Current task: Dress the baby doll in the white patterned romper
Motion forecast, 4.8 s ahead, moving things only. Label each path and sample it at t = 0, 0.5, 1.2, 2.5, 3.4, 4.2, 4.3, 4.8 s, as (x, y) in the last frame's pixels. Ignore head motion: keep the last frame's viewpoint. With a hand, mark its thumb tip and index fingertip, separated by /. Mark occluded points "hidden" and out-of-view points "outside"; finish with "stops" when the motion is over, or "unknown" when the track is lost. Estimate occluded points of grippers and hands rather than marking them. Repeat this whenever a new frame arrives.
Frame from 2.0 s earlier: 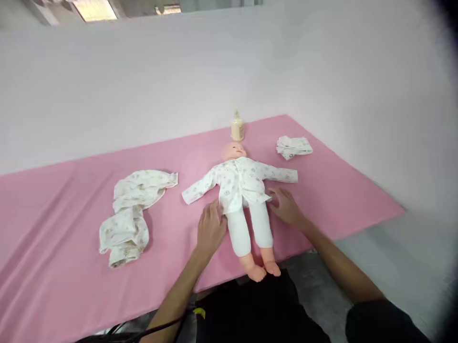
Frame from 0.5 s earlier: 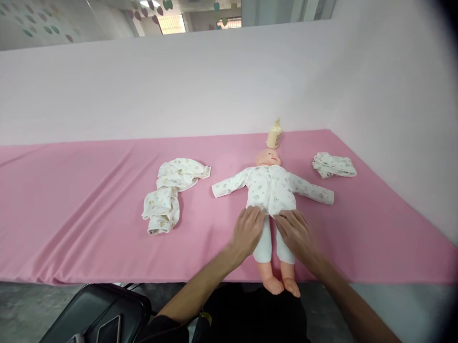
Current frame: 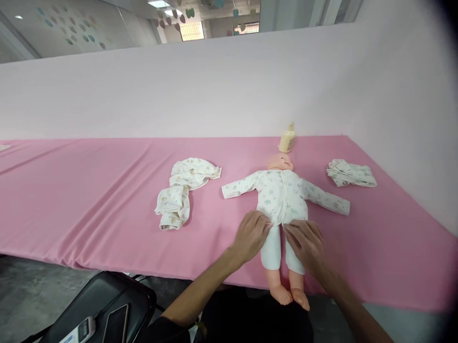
white patterned baby pants: (351, 173) (351, 173) (351, 173) (330, 288) (345, 321) outside outside (326, 322)
left hand: (269, 224)/(267, 225) (229, 215)/(229, 220) (231, 216)/(231, 221) (309, 284)/(295, 236) (239, 268)/(253, 261) outside outside (301, 322)/(291, 292)

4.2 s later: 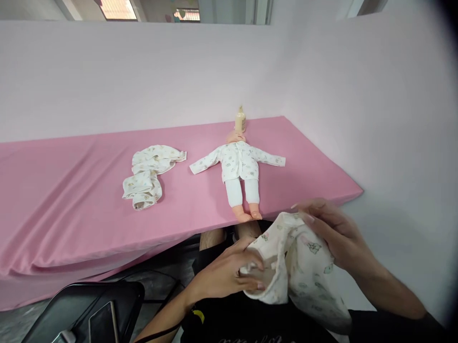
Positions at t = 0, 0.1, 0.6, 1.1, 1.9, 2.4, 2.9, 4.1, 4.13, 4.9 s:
white patterned baby pants: (295, 262) (298, 254) (253, 195) (240, 190) (231, 179) (243, 167) (246, 159) (238, 177) (238, 177) (233, 174)
left hand: (262, 291)/(264, 272) (257, 280)/(258, 275) (236, 190)/(234, 187) (245, 159)/(242, 163) (248, 139)/(249, 136) (207, 196)/(215, 202) (217, 187)/(227, 187) (218, 184)/(225, 183) (220, 185)/(227, 184) (212, 182)/(217, 179)
right hand: (304, 215)/(295, 209) (313, 207)/(307, 202) (305, 173)/(300, 170) (277, 170)/(274, 162) (231, 168)/(231, 166) (243, 131)/(243, 135) (254, 135)/(248, 139) (249, 177)/(243, 177) (250, 176)/(243, 176) (252, 175)/(247, 174)

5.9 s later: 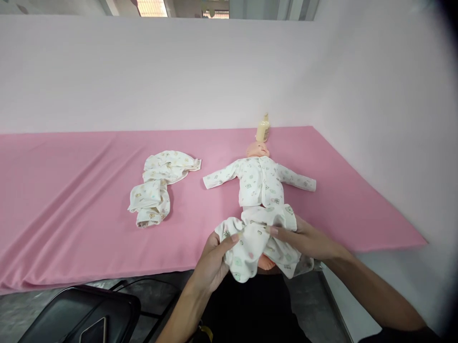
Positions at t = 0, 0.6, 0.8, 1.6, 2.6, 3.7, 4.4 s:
white patterned baby pants: (259, 242) (260, 243) (263, 244) (254, 262) (230, 296) (249, 264) (240, 257)
left hand: (241, 234)/(242, 228) (235, 227)/(241, 215) (243, 231)/(250, 219) (227, 260)/(238, 250) (208, 277)/(210, 279) (245, 248)/(254, 236) (252, 260)/(254, 241)
right hand: (269, 233)/(269, 238) (266, 231)/(257, 232) (262, 229)/(258, 238) (264, 233)/(259, 240) (257, 237)/(239, 234) (257, 286)/(255, 252) (261, 275)/(242, 248)

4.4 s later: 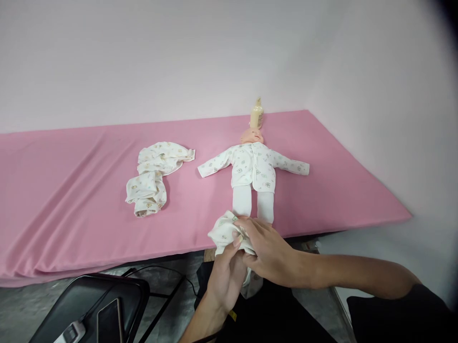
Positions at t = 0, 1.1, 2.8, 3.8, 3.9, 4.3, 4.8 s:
white patterned baby pants: (230, 236) (235, 236) (233, 228) (239, 218) (239, 219) (239, 219) (245, 228)
left hand: (240, 237)/(244, 221) (228, 225)/(238, 217) (250, 241)/(242, 235) (248, 241)/(240, 242) (247, 243)/(243, 241) (248, 242)/(243, 237) (238, 239)/(232, 240)
right hand: (251, 250)/(233, 228) (257, 246)/(242, 230) (253, 228)/(241, 218) (277, 221)/(278, 215) (286, 239)/(285, 239) (258, 249)/(257, 239) (264, 255)/(267, 267)

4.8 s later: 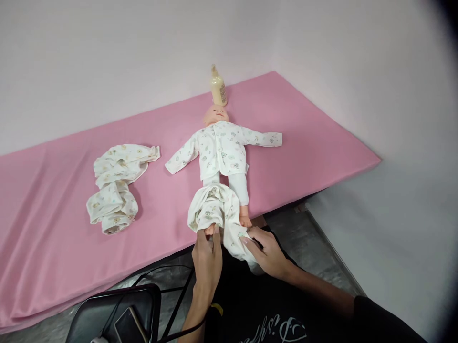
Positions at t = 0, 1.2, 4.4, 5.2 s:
white patterned baby pants: (222, 217) (223, 209) (237, 209) (236, 213)
left hand: (217, 230)/(213, 232) (215, 191)/(215, 186) unknown
right hand: (243, 239)/(249, 248) (250, 218)/(252, 217) (279, 218)/(257, 201) unknown

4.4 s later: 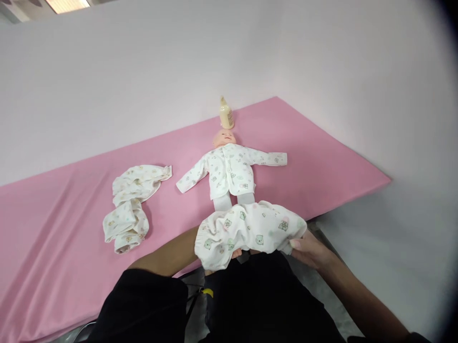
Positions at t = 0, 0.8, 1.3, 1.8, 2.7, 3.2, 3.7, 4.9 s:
white patterned baby pants: (247, 232) (246, 236) (246, 239) (248, 247) (243, 253) (249, 253) (259, 249) (263, 243)

